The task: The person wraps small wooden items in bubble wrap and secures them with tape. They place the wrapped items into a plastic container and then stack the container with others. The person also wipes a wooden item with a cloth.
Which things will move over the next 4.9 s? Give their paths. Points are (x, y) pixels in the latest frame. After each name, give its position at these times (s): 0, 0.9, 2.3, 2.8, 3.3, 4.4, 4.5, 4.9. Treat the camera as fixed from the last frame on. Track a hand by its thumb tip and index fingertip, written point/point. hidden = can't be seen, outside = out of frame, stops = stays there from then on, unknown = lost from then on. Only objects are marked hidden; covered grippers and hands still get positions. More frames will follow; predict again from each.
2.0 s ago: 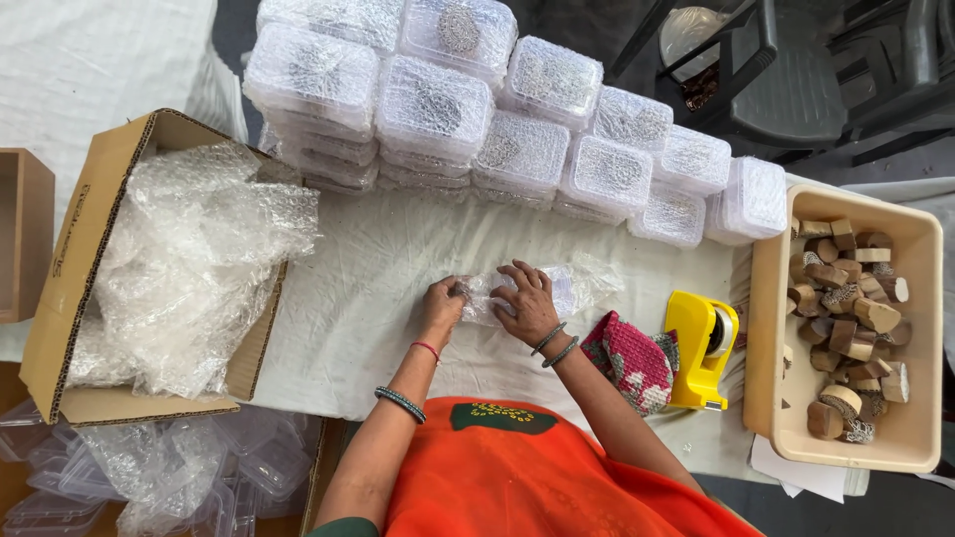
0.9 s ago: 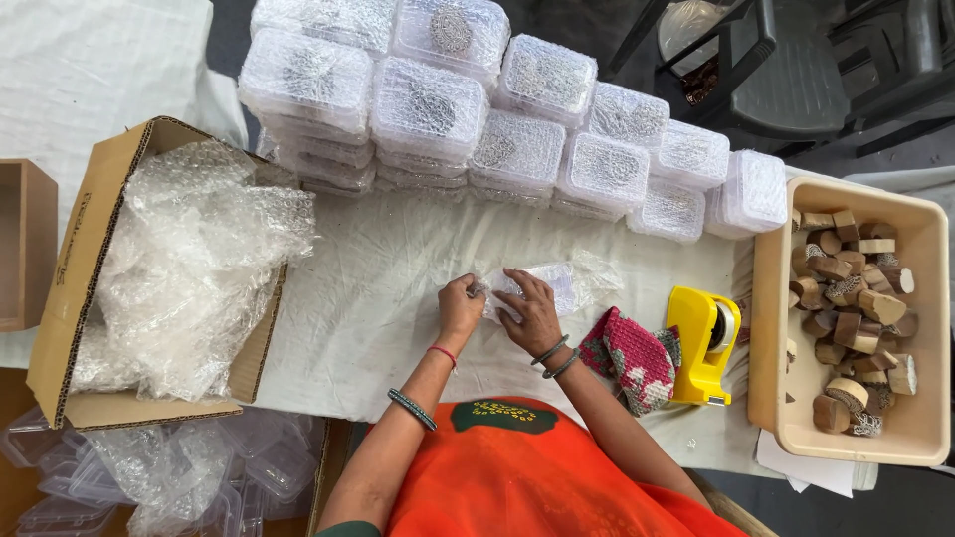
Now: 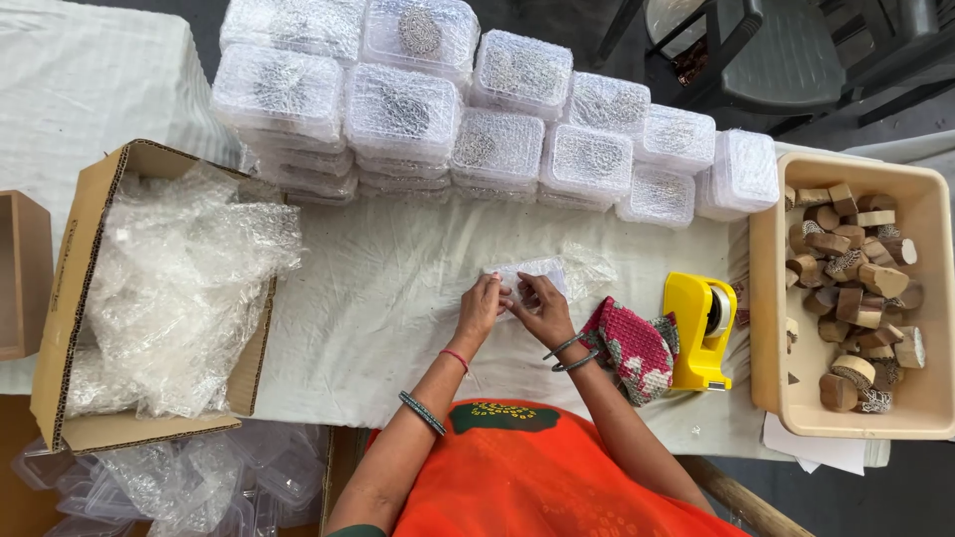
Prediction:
left hand: (496, 275)/(507, 285) (505, 314)/(504, 281) (464, 292)/(464, 295) (463, 287)/(471, 280) (481, 305)/(476, 286) (504, 295)/(489, 267) (501, 297)/(489, 271) (491, 299)/(492, 273)
right hand: (510, 303)/(518, 273) (520, 286)/(523, 284) (492, 308)/(506, 277) (492, 308)/(486, 280) (494, 304)/(492, 297) (506, 293)/(516, 274) (504, 291)/(517, 275) (517, 284)/(521, 277)

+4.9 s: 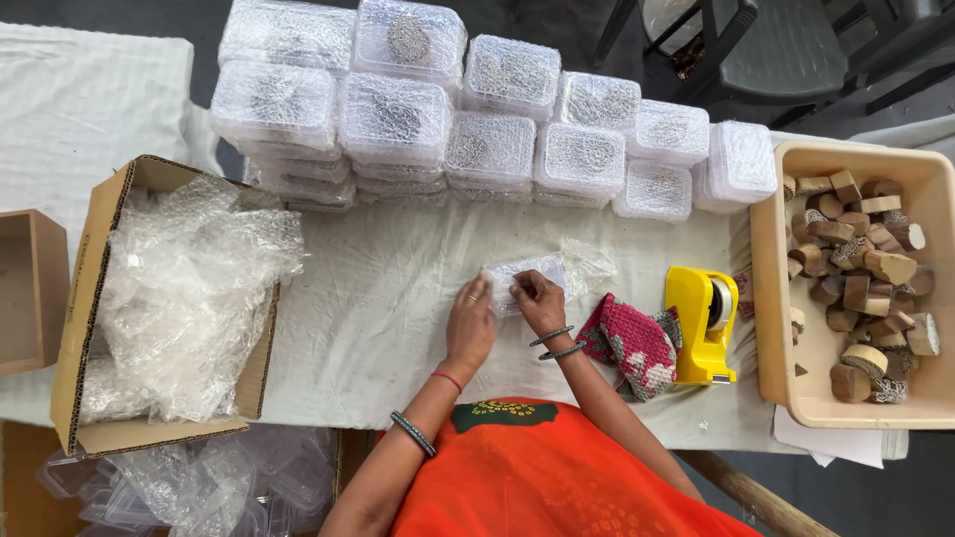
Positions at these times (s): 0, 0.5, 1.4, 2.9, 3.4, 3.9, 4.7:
left hand: (486, 302)/(487, 277) (501, 320)/(505, 282) (501, 321)/(506, 293) (498, 318)/(504, 289) (519, 336)/(518, 285) (521, 343)/(532, 294) (505, 305)/(510, 285)
right hand: (513, 286)/(516, 279) (520, 303)/(513, 286) (525, 257)/(529, 236) (554, 343)/(561, 329) (530, 308)/(533, 308) (574, 361)/(585, 361) (527, 281)/(535, 283)

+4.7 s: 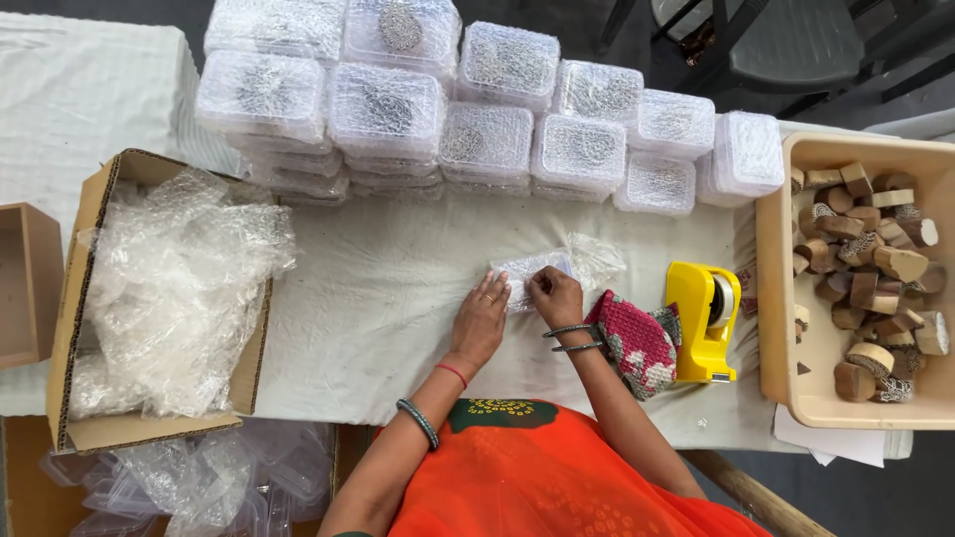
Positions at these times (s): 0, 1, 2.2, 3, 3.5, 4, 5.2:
strip of clear tape: hidden hidden hidden (722, 396) (719, 407) (520, 284) (528, 294)
left hand: (504, 304)/(510, 284) (506, 317)/(517, 285) (503, 322)/(511, 287) (502, 319)/(512, 284) (499, 318)/(511, 285) (500, 320)/(512, 285) (505, 330)/(514, 288)
right hand: (527, 280)/(535, 282) (539, 296)/(537, 278) (714, 360)/(720, 362) (723, 399)/(721, 406) (717, 411)/(723, 419) (522, 281)/(529, 289) (534, 293)/(532, 289)

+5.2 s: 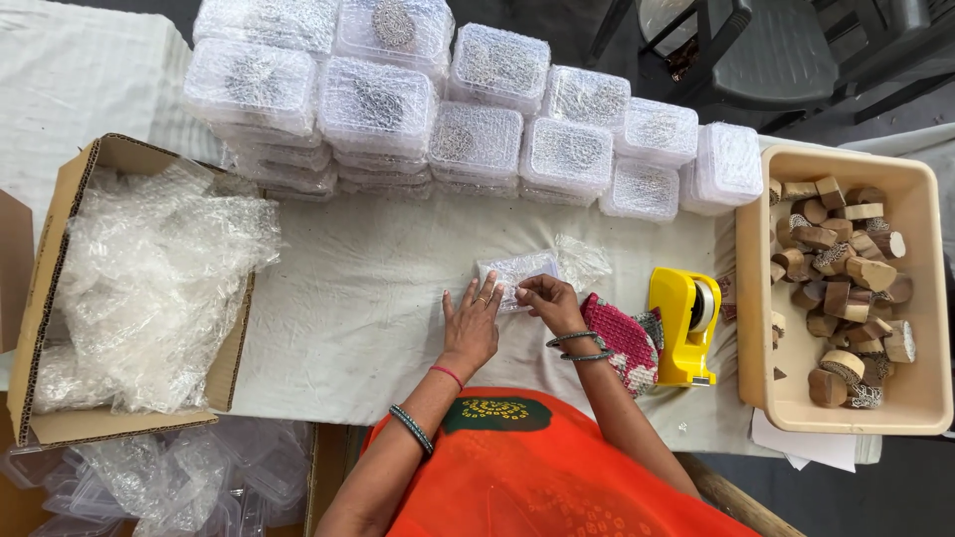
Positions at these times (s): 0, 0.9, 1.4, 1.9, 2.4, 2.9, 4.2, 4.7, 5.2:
left hand: (490, 328)/(500, 286) (486, 327)/(500, 285) (487, 328)/(500, 286) (491, 333)/(498, 286) (497, 331)/(506, 281) (491, 323)/(505, 283) (496, 297)/(494, 270) (541, 274)/(542, 248) (549, 267)/(550, 260)
right hand: (520, 292)/(518, 288) (519, 302)/(524, 283) (530, 307)/(519, 283) (528, 317)/(520, 287) (531, 321)/(520, 288) (584, 300)/(580, 284) (568, 311)/(576, 298) (556, 294)/(567, 285) (553, 277)/(560, 279)

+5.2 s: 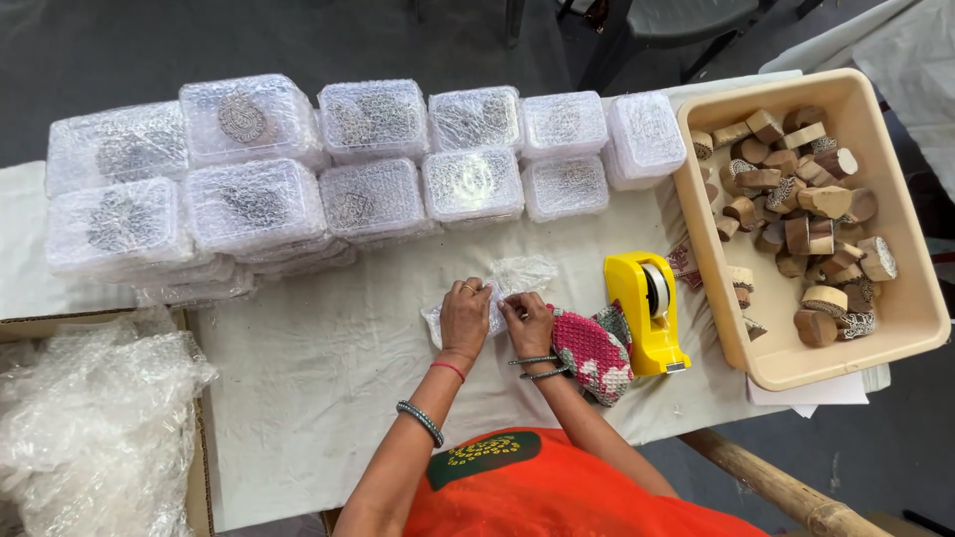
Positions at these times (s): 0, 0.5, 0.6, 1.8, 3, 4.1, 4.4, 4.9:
left hand: (491, 297)/(489, 289) (503, 315)/(490, 283) (503, 315)/(490, 282) (501, 310)/(498, 281) (458, 302)/(453, 276) (471, 351)/(467, 315) (456, 349)/(465, 314) (446, 340)/(469, 313)
right hand: (500, 303)/(508, 303) (515, 277)/(501, 244) (513, 278)/(499, 254) (523, 265)/(522, 263) (510, 297)/(505, 276) (481, 316)/(468, 289) (480, 337)/(464, 273) (493, 337)/(469, 275)

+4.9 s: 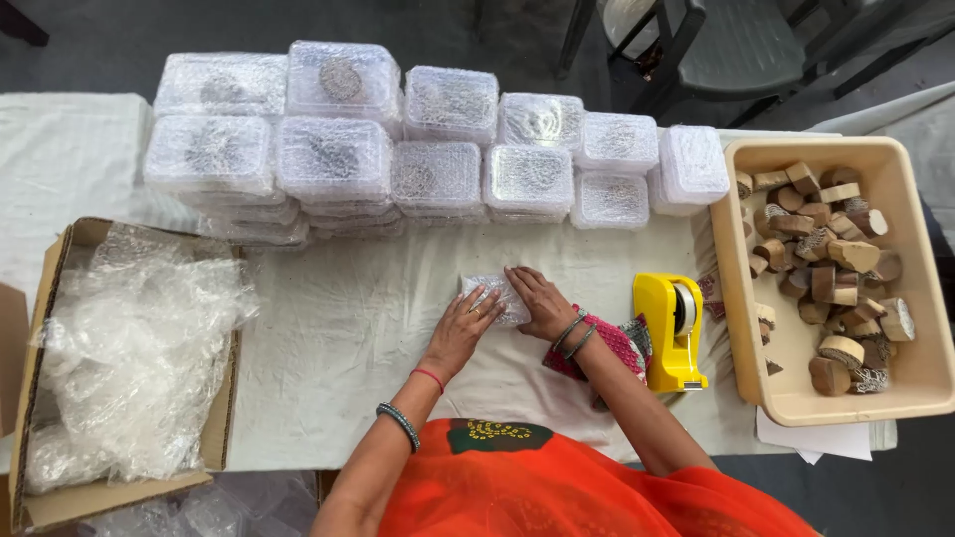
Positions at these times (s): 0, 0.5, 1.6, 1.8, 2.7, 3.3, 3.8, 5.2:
strip of clear tape: hidden hidden hidden (682, 369) (697, 401) (688, 402) (555, 325) (496, 292)
left hand: (475, 324)/(502, 302) (478, 329)/(504, 305) (484, 347)/(499, 305) (482, 346)/(500, 305) (476, 343)/(503, 306) (467, 340)/(496, 306) stops
right hand: (519, 330)/(508, 266) (525, 318)/(512, 298) (692, 359)/(687, 362) (686, 361)/(684, 361) (698, 405)/(696, 412) (689, 406)/(694, 411) (559, 329)/(567, 335) (500, 288)/(509, 287)

